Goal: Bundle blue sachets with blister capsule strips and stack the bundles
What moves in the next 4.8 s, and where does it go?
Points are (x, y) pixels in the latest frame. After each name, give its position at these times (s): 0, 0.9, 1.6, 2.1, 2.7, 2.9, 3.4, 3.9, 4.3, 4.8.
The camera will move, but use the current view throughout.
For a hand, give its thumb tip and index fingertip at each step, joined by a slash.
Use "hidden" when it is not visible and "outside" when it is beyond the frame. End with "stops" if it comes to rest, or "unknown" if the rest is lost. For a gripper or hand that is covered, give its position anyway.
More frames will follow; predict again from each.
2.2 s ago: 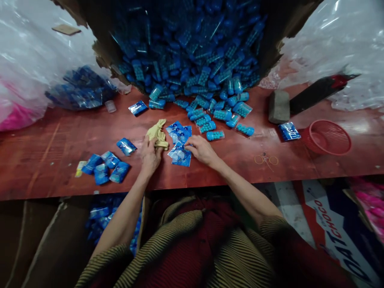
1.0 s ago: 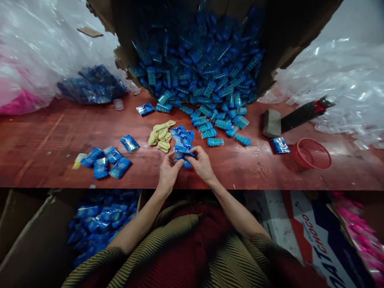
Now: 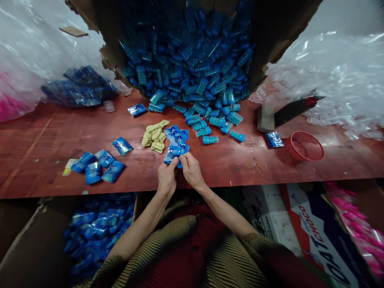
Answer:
teal blister capsule strip: (210, 140) (199, 147) (194, 158) (193, 159) (185, 171) stops
blue sachet: (177, 158) (178, 166) (177, 164) (176, 163) (178, 167) (179, 169) (182, 169) stops
left hand: (179, 158)/(176, 157) (175, 163)/(176, 168) (171, 163)/(176, 168) (170, 160)/(174, 166) (174, 161)/(175, 164) (177, 164)/(177, 166) (179, 163)/(182, 162) (182, 165)/(186, 165) (184, 166)/(186, 168) (183, 166)/(187, 169)
right hand: (181, 156)/(182, 163) (197, 151)/(198, 145) (199, 159)/(197, 147) (198, 164)/(199, 153) (185, 177)/(187, 169) (187, 173)/(190, 170) (185, 179)/(187, 162) (185, 181)/(187, 157) (184, 183)/(185, 156) (183, 179)/(183, 163)

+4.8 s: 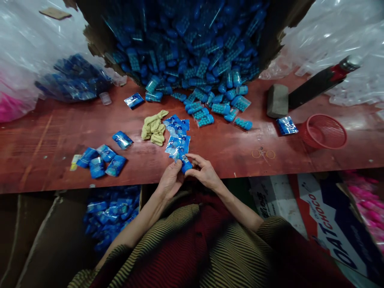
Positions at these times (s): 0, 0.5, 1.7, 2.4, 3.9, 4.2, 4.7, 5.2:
teal blister capsule strip: (187, 166) (185, 166) (126, 149) stops
blue sachet: (184, 162) (180, 161) (122, 150) stops
left hand: (183, 159)/(187, 162) (180, 162)/(182, 159) (133, 153)/(132, 150) (166, 149)/(163, 139) (176, 157)/(173, 146) (176, 157)/(174, 146) (175, 155)/(171, 146) (174, 153)/(171, 145)
right hand: (184, 172)/(184, 156) (186, 171)/(184, 153) (158, 150)/(155, 132) (176, 152)/(175, 146) (186, 150)/(184, 141) (183, 151)/(180, 146) (183, 150)/(183, 145) (179, 153)/(179, 148)

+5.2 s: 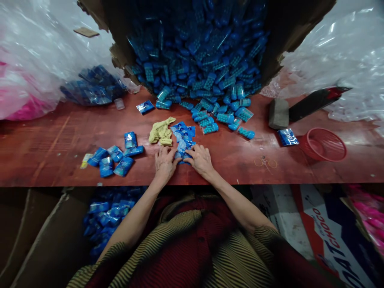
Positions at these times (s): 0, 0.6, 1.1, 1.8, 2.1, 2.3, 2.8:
left hand: (179, 157)/(177, 149) (176, 159)/(174, 154) (175, 158)/(174, 153) (182, 153)/(180, 157) (182, 156)/(179, 159) (177, 155)/(173, 159) (180, 152)/(178, 153)
right hand: (184, 157)/(184, 152) (184, 157)/(184, 152) (186, 154)/(186, 155) (183, 151)/(183, 143) (185, 145)/(183, 147) (184, 149)/(183, 147) (182, 151)/(183, 156)

